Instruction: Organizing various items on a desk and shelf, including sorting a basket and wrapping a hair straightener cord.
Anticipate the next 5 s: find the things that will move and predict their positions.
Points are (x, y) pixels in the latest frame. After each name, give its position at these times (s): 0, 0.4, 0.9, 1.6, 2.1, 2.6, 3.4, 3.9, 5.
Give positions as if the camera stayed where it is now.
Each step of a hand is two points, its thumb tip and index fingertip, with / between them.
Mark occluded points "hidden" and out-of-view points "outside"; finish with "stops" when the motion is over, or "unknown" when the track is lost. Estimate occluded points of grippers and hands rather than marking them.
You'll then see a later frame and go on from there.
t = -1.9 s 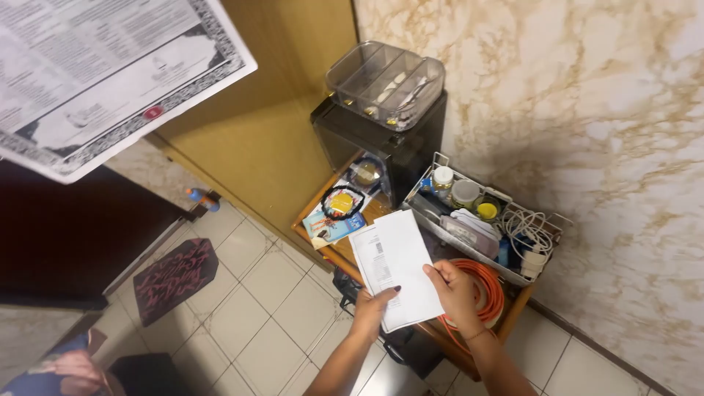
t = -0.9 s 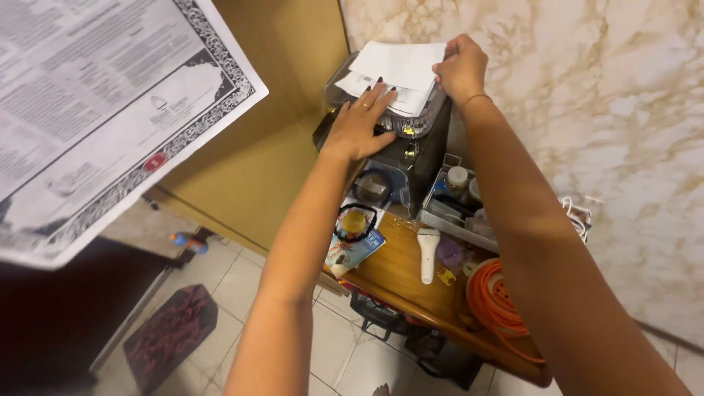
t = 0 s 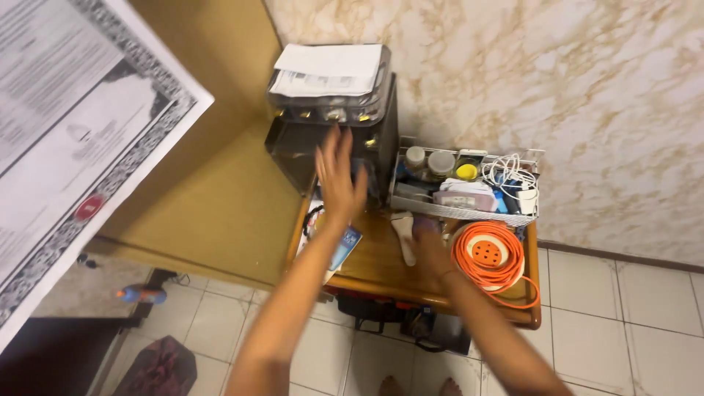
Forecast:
white handheld shaver: (404, 235) (398, 222) (441, 232) (478, 153) (467, 161) stops
purple sponge in clear wrapper: (426, 228) (426, 228) (426, 228) (426, 228) (426, 228) (419, 225) (406, 225) (407, 212) (540, 184)
yellow sponge in clear wrapper: (328, 224) (328, 224) (328, 224) (328, 224) (328, 224) (328, 224) (331, 220) (368, 214) (531, 167)
left hand: (363, 165)/(349, 132) (383, 237)/(380, 207) (407, 210)/(412, 189) (450, 184)/(457, 175) (416, 194)/(426, 190) (391, 240)/(395, 234) (330, 222)/(317, 221) (360, 222)/(349, 216) (463, 210)/(464, 204)
right hand: (403, 232)/(414, 232) (397, 236)/(407, 220) (443, 243)/(442, 234) (464, 166)/(480, 148) (443, 197)/(448, 189) (425, 231)/(428, 221) (411, 232)/(416, 229) (409, 222)/(406, 221) (531, 178)/(546, 174)

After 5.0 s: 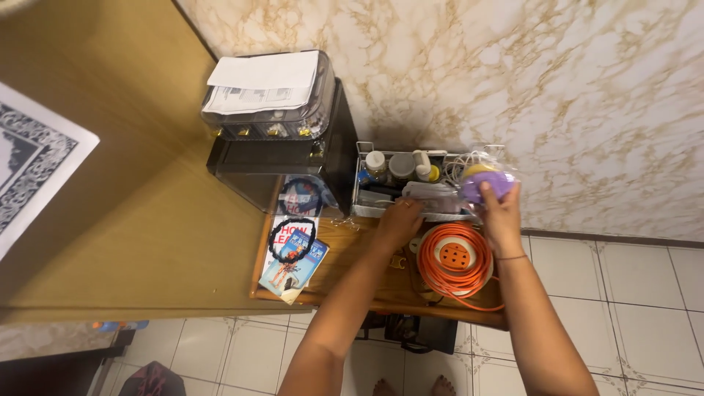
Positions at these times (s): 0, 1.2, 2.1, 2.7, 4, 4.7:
purple sponge in clear wrapper: (487, 187) (465, 171) (420, 198) hidden hidden hidden
yellow sponge in clear wrapper: (479, 169) (457, 159) hidden hidden hidden hidden
small yellow hair clip: (397, 262) (397, 262) (397, 262) (397, 262) (444, 165) (436, 172)
flat pale purple packets: (431, 198) (441, 209) (433, 215) (423, 210) (430, 203) (430, 203)
left hand: (422, 215)/(423, 209) (423, 215)/(432, 204) (418, 213)/(426, 211) (413, 207)/(417, 204) (384, 218)/(390, 214) (395, 244)/(389, 242)
right hand: (482, 179)/(498, 174) (453, 175)/(466, 157) (422, 210)/(420, 196) (429, 204)/(422, 205) (443, 165)/(449, 167) (435, 171)/(436, 164)

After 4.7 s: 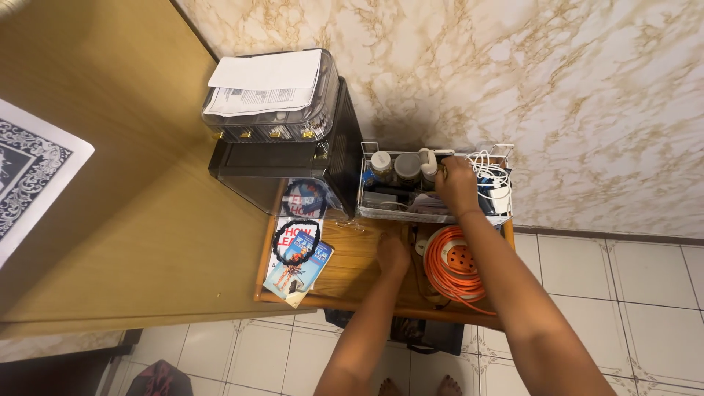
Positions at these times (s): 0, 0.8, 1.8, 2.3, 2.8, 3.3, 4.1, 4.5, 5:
tan fabric band: (409, 247) (390, 243) (439, 301) (427, 273) (432, 287) (449, 189) (478, 186) hidden hidden
left hand: (401, 245)/(394, 244) (388, 238)/(391, 236) (426, 315)/(441, 316) (433, 298)/(441, 274) (424, 317)/(444, 313) (437, 196)/(442, 206) (487, 169)/(484, 175) (463, 210)/(467, 213) (454, 200)/(457, 208)
right hand: (443, 172)/(443, 164) (406, 250)/(395, 245) (450, 294)/(480, 312) (437, 288)/(425, 301) (451, 286)/(464, 313) (454, 202)/(456, 187) (489, 178)/(492, 159) (479, 209)/(472, 208) (477, 209)/(473, 209)

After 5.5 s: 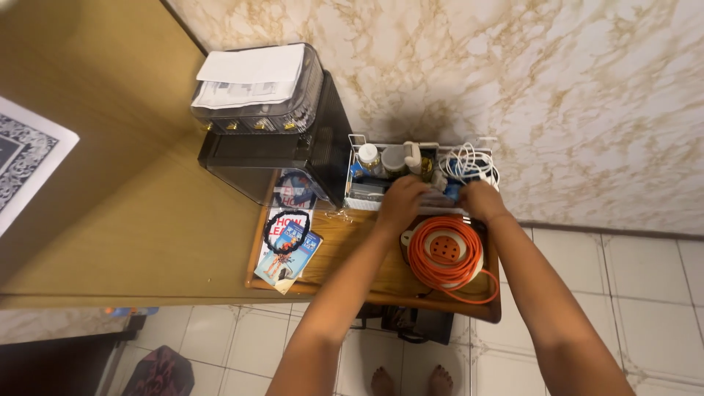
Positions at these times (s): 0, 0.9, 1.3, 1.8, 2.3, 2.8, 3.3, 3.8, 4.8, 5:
thin black cord: (424, 294) (424, 294) (395, 275) (364, 244) (386, 227) (381, 208) (392, 221) (406, 168) (402, 177) (407, 168)
flat pale purple packets: (433, 199) (414, 198) stops
left hand: (419, 192)/(429, 191) (385, 266)/(389, 263) (376, 281)/(384, 275) (325, 252)/(331, 251) (352, 250)/(360, 251) (376, 196)/(387, 188) (383, 229)/(397, 225) (370, 209)/(384, 202) (387, 193)/(397, 190) (388, 197)/(397, 193)
right hand: (461, 202)/(459, 202) (476, 254)/(473, 246) (436, 286)/(443, 270) (417, 272)/(430, 250) (411, 210)/(410, 215) (378, 227)/(386, 229) (393, 217)/(396, 217) (431, 154)/(424, 158) (410, 175)/(407, 177) (423, 160)/(417, 164)

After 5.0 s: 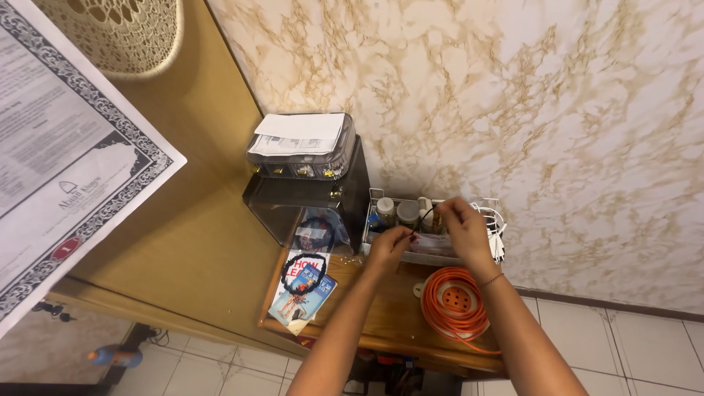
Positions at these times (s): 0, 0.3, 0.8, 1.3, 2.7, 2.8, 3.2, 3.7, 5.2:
left hand: (410, 240)/(417, 236) (413, 232)/(417, 224) (418, 230)/(427, 230) (425, 206)/(426, 203) (415, 300)/(415, 289) (416, 298)/(416, 284) (419, 301)/(419, 283) (423, 293)/(426, 289) (341, 267)/(340, 261)
right hand: (442, 208)/(437, 211) (435, 215)/(429, 218) (423, 214)/(425, 216) (429, 207)/(425, 195) (442, 211)/(437, 208) (445, 209)/(440, 206) (448, 227)/(441, 229) (429, 301)/(430, 292) (363, 270)/(362, 270)

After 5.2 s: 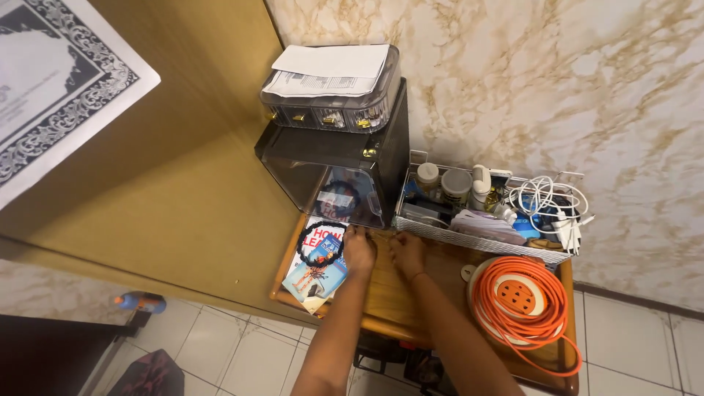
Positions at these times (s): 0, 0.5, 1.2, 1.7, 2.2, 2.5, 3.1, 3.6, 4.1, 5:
black beaded headband: (322, 244) (322, 244) (322, 244) (322, 244) (322, 244) (322, 244) (325, 254) (428, 282) (416, 288) (416, 288)
blue paperback book: (317, 275) (317, 275) (317, 275) (328, 277) (319, 262) (308, 257) (295, 257) stops
white book with red title: (319, 236) (319, 236) (319, 236) (320, 245) (319, 236) (303, 234) (257, 245) stops
translucent cabinet door: (326, 192) (326, 192) (326, 192) (326, 192) (326, 192) (326, 192) (326, 192) (326, 192) (322, 190) (312, 209)
left hand: (367, 238)/(366, 232) (384, 241)/(370, 239) (399, 256)/(401, 258) (317, 272)/(303, 256) (313, 273)/(297, 264) (332, 281)/(307, 267) (332, 282)/(305, 266) (339, 236)/(324, 221) (372, 204)/(361, 204) (346, 248)/(337, 211)
right hand: (392, 244)/(390, 244) (397, 241)/(395, 244) (400, 250)/(397, 254) (375, 286)/(376, 294) (338, 275)/(342, 269) (339, 260)/(346, 254) (329, 277)/(332, 278) (424, 307)/(429, 300) (397, 227)/(409, 232) (394, 199)/(398, 178)

